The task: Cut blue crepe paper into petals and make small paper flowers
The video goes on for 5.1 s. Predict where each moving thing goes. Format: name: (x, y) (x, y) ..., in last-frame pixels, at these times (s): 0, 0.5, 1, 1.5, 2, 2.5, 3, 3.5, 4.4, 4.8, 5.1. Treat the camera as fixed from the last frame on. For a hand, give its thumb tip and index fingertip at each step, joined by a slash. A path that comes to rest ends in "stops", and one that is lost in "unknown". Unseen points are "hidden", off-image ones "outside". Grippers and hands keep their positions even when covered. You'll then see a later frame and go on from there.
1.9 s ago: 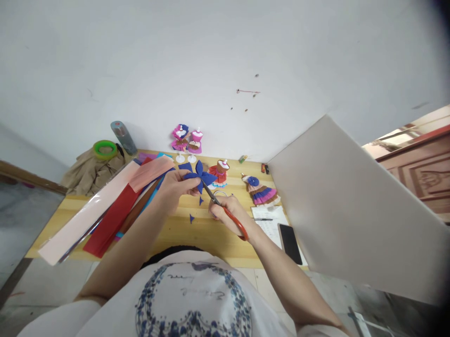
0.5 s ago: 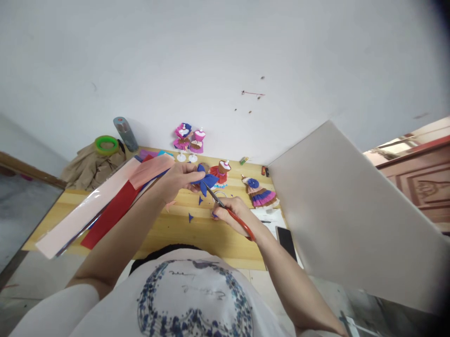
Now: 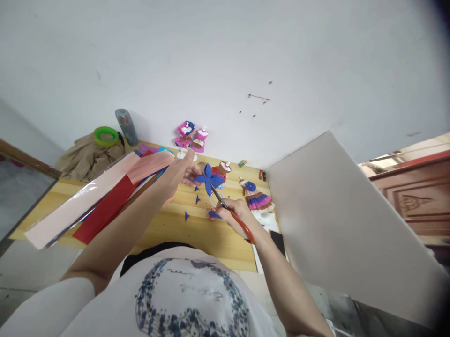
red-handled scissors: (229, 211) (228, 210) (227, 211) (249, 192) (240, 183) (238, 180) (236, 177) (232, 179) (236, 179) stops
blue crepe paper flower cutout: (209, 179) (209, 181) (207, 183) (200, 176) (208, 189) (206, 184) (208, 185) (206, 186) (208, 183) stops
left hand: (198, 146)/(200, 174) (208, 178)/(203, 184) (209, 184)/(205, 187) (201, 177)/(198, 181) (211, 193)/(205, 192) (203, 182)/(205, 177) (205, 188)/(203, 183) (205, 179)/(204, 188) (213, 184)/(208, 187) (211, 182)/(206, 188) (208, 184)/(205, 188)
right hand: (214, 209)/(221, 218) (212, 210)/(221, 219) (209, 213)/(219, 216) (227, 193)/(233, 185) (212, 186)/(221, 177) (212, 182)/(219, 172) (210, 181)/(220, 172) (205, 181)/(214, 170) (210, 180)/(220, 168) (210, 183)/(217, 172) (210, 183)/(217, 172)

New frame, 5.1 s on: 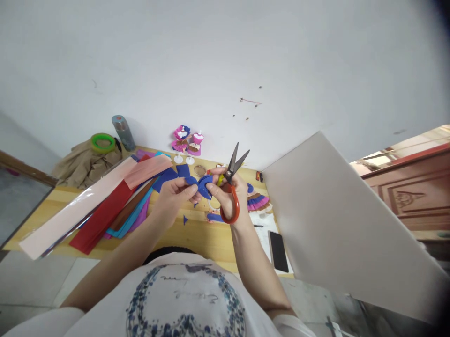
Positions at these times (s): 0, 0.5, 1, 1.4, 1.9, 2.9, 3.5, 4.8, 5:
left hand: (202, 186)/(199, 191) (201, 189)/(199, 190) (204, 191)/(202, 192) (203, 192)/(202, 193) (204, 194)/(206, 190) (205, 193)/(201, 193) (202, 195)/(198, 199) (200, 183)/(200, 190) (204, 190)/(202, 196)
right hand: (204, 185)/(211, 175) (206, 191)/(214, 177) (209, 190)/(215, 174) (207, 194)/(212, 176) (209, 191)/(214, 178) (201, 192)/(206, 180) (201, 192)/(204, 178) (206, 189)/(210, 178) (206, 189)/(210, 178)

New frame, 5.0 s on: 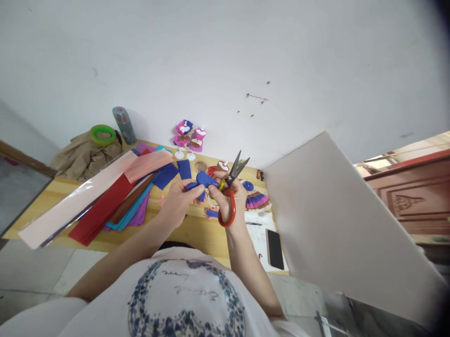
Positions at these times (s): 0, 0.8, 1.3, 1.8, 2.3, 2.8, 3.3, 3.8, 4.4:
red-handled scissors: (227, 187) (227, 188) (228, 186) (224, 188) (227, 192) (216, 210) (211, 207) stops
left hand: (207, 186)/(204, 193) (206, 184)/(204, 184) (204, 184)/(203, 183) (206, 189)/(205, 187) (206, 186)/(202, 189) (201, 181)/(200, 186) (207, 187)/(204, 187) stops
right hand: (209, 186)/(213, 175) (208, 188)/(212, 176) (207, 186)/(212, 175) (206, 191)/(208, 179) (214, 190)/(214, 185) (201, 205)/(200, 201) (197, 202)/(206, 192) stops

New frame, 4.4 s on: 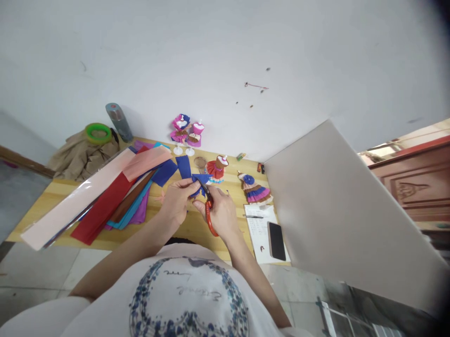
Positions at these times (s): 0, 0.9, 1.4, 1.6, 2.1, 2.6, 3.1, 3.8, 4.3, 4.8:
right hand: (195, 198)/(202, 189) (196, 198)/(203, 196) (197, 198)/(204, 200) (197, 198)/(204, 200) (197, 198)/(205, 202) (196, 198)/(203, 199) (195, 198)/(202, 199) (195, 198)/(204, 202) (193, 198)/(202, 201) (192, 198)/(201, 200)

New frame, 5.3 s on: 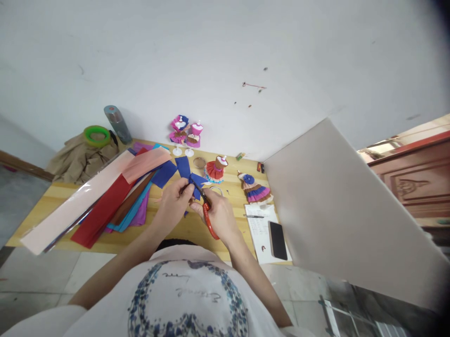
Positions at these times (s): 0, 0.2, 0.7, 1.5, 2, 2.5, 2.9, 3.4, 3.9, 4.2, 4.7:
right hand: (191, 201)/(198, 201) (191, 201)/(198, 202) (189, 205)/(194, 205) (193, 205)/(189, 206) (196, 204)/(188, 206) (199, 204)/(189, 208) (197, 203)/(189, 210) (200, 203)/(192, 212) (198, 204)/(192, 214) (197, 205)/(194, 217) (193, 205)/(197, 216)

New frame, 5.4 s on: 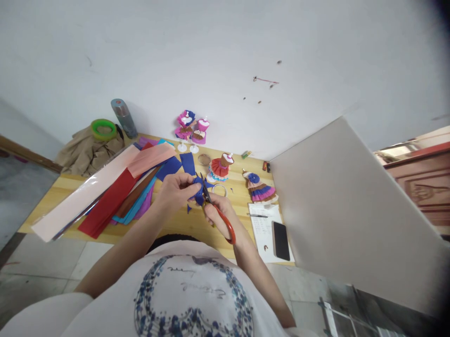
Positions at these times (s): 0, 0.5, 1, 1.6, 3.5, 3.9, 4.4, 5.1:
red-handled scissors: (214, 207) (215, 208) (213, 209) (211, 209) (219, 200) (230, 188) (225, 188) (251, 178)
blue crepe paper flower cutout: (199, 191) (197, 192) (191, 195) (191, 195) (180, 185) (194, 192) (200, 192) (221, 165)
left hand: (202, 185)/(194, 193) (201, 187)/(194, 194) (197, 191)/(192, 197) (197, 193)/(189, 198) (187, 182)/(180, 186) (199, 190)/(190, 196) (204, 194)/(192, 196) (220, 173)/(220, 162)
right hand: (203, 205)/(196, 211) (202, 205)/(202, 215) (197, 211)/(205, 219) (196, 210)/(204, 219) (208, 201)/(210, 201) (208, 192)/(212, 177) (203, 190)/(205, 177) (236, 166)/(239, 159)

